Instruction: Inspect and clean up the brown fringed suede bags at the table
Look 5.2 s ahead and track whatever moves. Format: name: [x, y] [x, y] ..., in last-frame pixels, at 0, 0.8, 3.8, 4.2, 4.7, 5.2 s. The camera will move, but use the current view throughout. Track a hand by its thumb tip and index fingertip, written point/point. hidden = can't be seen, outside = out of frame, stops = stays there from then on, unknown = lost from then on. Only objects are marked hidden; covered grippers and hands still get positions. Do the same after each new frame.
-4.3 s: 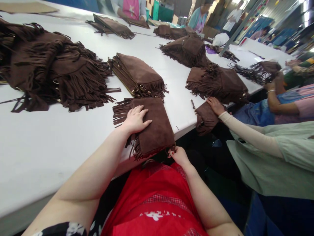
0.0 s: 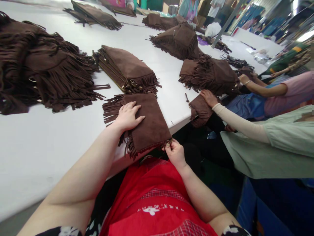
brown fringed suede bag: [146, 121] [145, 122] [150, 118] [154, 118] [156, 121] [154, 120]
left hand: [144, 116]/[140, 106] [144, 117]/[140, 107] [146, 129]/[150, 115] [147, 129]/[147, 116] [147, 130]/[148, 117] [145, 129]/[147, 125]
right hand: [167, 144]/[164, 149] [151, 153]/[150, 147] [279, 191]/[256, 186] [172, 135]/[172, 131] [174, 142]/[173, 146] [178, 149]/[176, 150]

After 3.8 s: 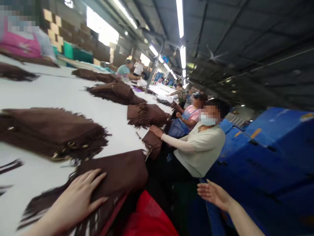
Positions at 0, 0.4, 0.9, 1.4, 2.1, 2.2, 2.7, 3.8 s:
brown fringed suede bag: [108, 180] [114, 176] [115, 178] [111, 178] [109, 196] [109, 196] [105, 198] [101, 200]
left hand: [105, 198]/[106, 177] [106, 198]/[103, 180] [106, 199]/[104, 181] [103, 200]/[104, 193] [107, 191]/[105, 174] [107, 191]/[105, 174] [99, 187]/[90, 175] [85, 190]/[70, 200]
right hand: [210, 181]/[203, 187] [137, 185]/[136, 180] [141, 191]/[142, 196] [147, 195]/[146, 198] [136, 197]/[134, 197] [138, 201]/[138, 201] [125, 211]/[121, 201] [127, 228]/[125, 232]

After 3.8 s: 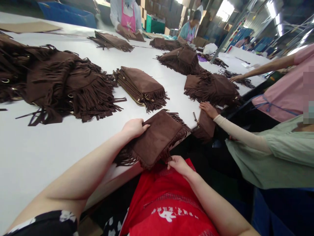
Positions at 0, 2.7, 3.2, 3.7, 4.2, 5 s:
brown fringed suede bag: [156, 138] [144, 81] stops
brown fringed suede bag: [52, 79] [61, 83] [148, 139] [156, 137] [160, 139] [170, 130]
left hand: [150, 124]/[143, 127] [61, 94]/[68, 95] [154, 165]/[160, 157] [173, 169]/[172, 156] [141, 147]/[142, 148] [138, 120]/[137, 117]
right hand: [168, 162]/[167, 164] [149, 137]/[148, 132] [173, 128]/[168, 127] [166, 145]/[162, 149] [170, 143]/[165, 143] [175, 133]/[179, 124]

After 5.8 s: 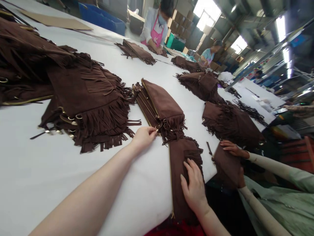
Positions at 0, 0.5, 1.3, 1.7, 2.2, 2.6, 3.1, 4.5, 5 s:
brown fringed suede bag: [165, 105] [165, 105] [165, 105] [165, 105] [165, 105] [165, 105] [165, 105] [181, 132] [247, 137]
brown fringed suede bag: hidden hidden hidden hidden hidden hidden hidden [161, 107] [187, 142]
left hand: [156, 132]/[158, 134] [156, 133]/[159, 137] [159, 134]/[158, 138] [158, 133]/[156, 138] [160, 134]/[160, 136] [158, 135]/[157, 137] [149, 125]/[150, 126] [153, 130]/[153, 132] [170, 133]/[165, 137]
right hand: [183, 175]/[184, 162] [160, 128]/[159, 130] [159, 127]/[160, 134] [158, 128]/[159, 134] [160, 128]/[160, 134] [159, 127]/[160, 135] [162, 128]/[160, 133] [182, 149]/[184, 137] [278, 164]/[267, 159]

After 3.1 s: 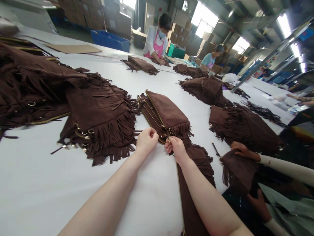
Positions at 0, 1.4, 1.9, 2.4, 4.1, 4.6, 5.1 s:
brown fringed suede bag: [170, 114] [189, 140] [265, 145] [228, 169] hidden [196, 176] [199, 176]
brown fringed suede bag: hidden [166, 117] [196, 152] hidden hidden [183, 121] [183, 121]
left hand: [155, 134]/[156, 135] [160, 140]/[160, 141] [177, 142]/[172, 146] unknown
right hand: [168, 137]/[167, 142] [190, 158]/[191, 145] [303, 178]/[288, 171] outside/[309, 202] unknown

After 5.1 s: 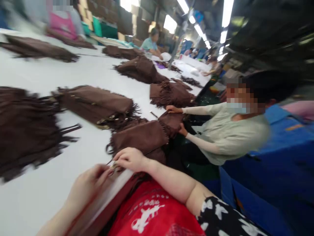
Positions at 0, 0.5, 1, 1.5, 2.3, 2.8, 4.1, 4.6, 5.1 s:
brown fringed suede bag: [140, 139] [132, 143] [137, 141] [142, 142] [110, 102] [103, 102] [99, 97] [100, 94] [100, 94]
brown fringed suede bag: [155, 157] [155, 157] [155, 157] [155, 157] [155, 157] [155, 157] [155, 157] [155, 157] [142, 148]
right hand: [114, 164]/[115, 168] [116, 159]/[118, 167] [140, 147]/[137, 139] [146, 131]/[146, 126] [115, 97]/[116, 91] [106, 104]/[107, 101] [97, 105]/[95, 104] [128, 123]/[126, 117] [146, 146]/[146, 138]

